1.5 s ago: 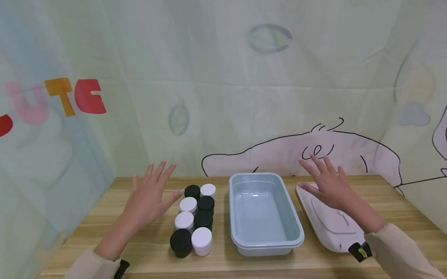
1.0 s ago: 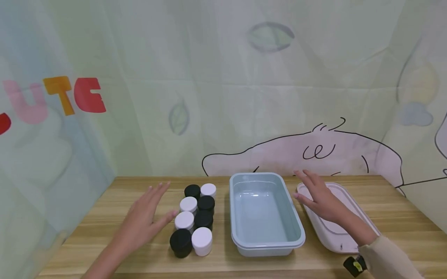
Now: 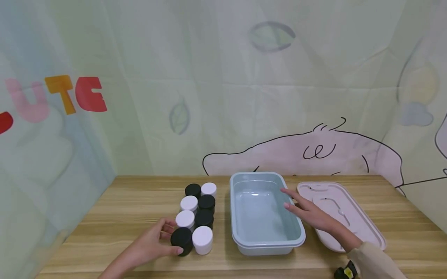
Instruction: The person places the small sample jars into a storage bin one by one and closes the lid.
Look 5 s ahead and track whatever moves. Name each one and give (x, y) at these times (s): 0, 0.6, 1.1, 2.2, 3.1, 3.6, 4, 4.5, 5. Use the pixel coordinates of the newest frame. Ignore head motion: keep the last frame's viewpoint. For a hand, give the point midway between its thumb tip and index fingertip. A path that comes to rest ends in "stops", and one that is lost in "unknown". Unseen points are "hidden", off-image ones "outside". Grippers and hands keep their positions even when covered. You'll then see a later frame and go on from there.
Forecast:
black sample jar: (182, 241) (182, 241) (181, 230) (252, 213) (276, 229) (280, 232) stops
left hand: (172, 235) (175, 237) (174, 228) (243, 208) (267, 227) (270, 229) (267, 224) (239, 212) (212, 215)

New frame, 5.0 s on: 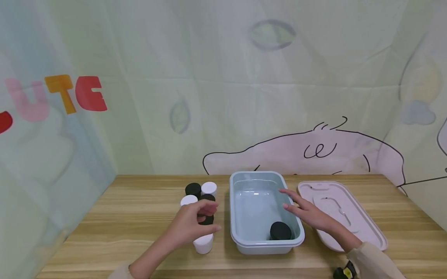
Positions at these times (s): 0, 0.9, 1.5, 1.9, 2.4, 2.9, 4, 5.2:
white sample jar: (203, 243) (202, 240) (203, 241) (203, 229) (222, 209) (248, 208) (261, 230) (260, 231)
left hand: (212, 215) (195, 233) (197, 237) (197, 225) (214, 207) (240, 206) (253, 228) (210, 207)

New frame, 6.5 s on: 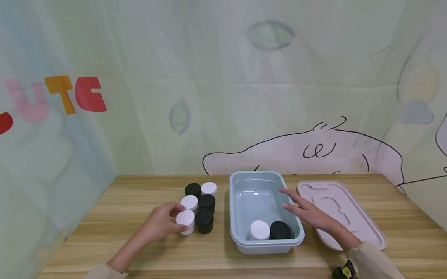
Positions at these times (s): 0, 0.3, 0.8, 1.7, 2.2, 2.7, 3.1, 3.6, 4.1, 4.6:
white sample jar: (186, 222) (186, 222) (184, 216) (226, 196) (253, 193) (267, 203) (272, 209) (273, 212) stops
left hand: (179, 218) (179, 218) (179, 211) (219, 193) (245, 192) (259, 200) (264, 205) (264, 209) (265, 211) (240, 190)

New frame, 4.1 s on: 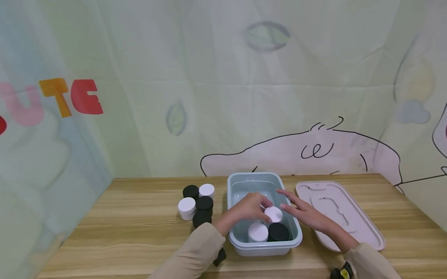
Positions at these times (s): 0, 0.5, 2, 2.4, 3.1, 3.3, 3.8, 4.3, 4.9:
black sample jar: (202, 219) (202, 219) (202, 223) (202, 223) (212, 201) (222, 199) (248, 200) (255, 208) (254, 214)
left hand: (263, 212) (237, 191) (195, 217) (196, 218) (206, 197) (216, 194) (241, 195) (249, 203) (247, 211)

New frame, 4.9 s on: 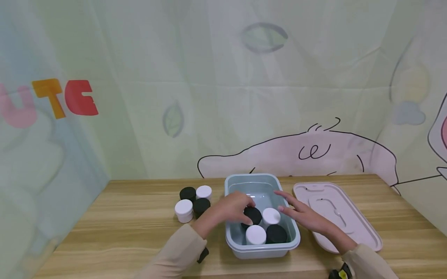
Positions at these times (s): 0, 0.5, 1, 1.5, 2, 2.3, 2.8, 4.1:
white sample jar: (184, 211) (184, 211) (184, 211) (184, 211) (184, 211) (184, 211) (182, 212) (216, 183)
left hand: (245, 213) (243, 215) (242, 211) (209, 196) (182, 196) (177, 203) (177, 207) (210, 179)

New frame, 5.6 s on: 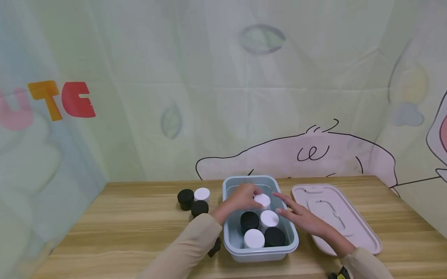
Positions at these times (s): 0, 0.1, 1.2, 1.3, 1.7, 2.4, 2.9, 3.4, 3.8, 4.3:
black sample jar: (200, 208) (200, 208) (200, 208) (200, 208) (200, 208) (200, 208) (200, 212) (200, 213) (199, 202) (225, 189)
left hand: (254, 199) (254, 200) (256, 202) (255, 200) (229, 187) (192, 201) (191, 205) (192, 208) (192, 197) (217, 185)

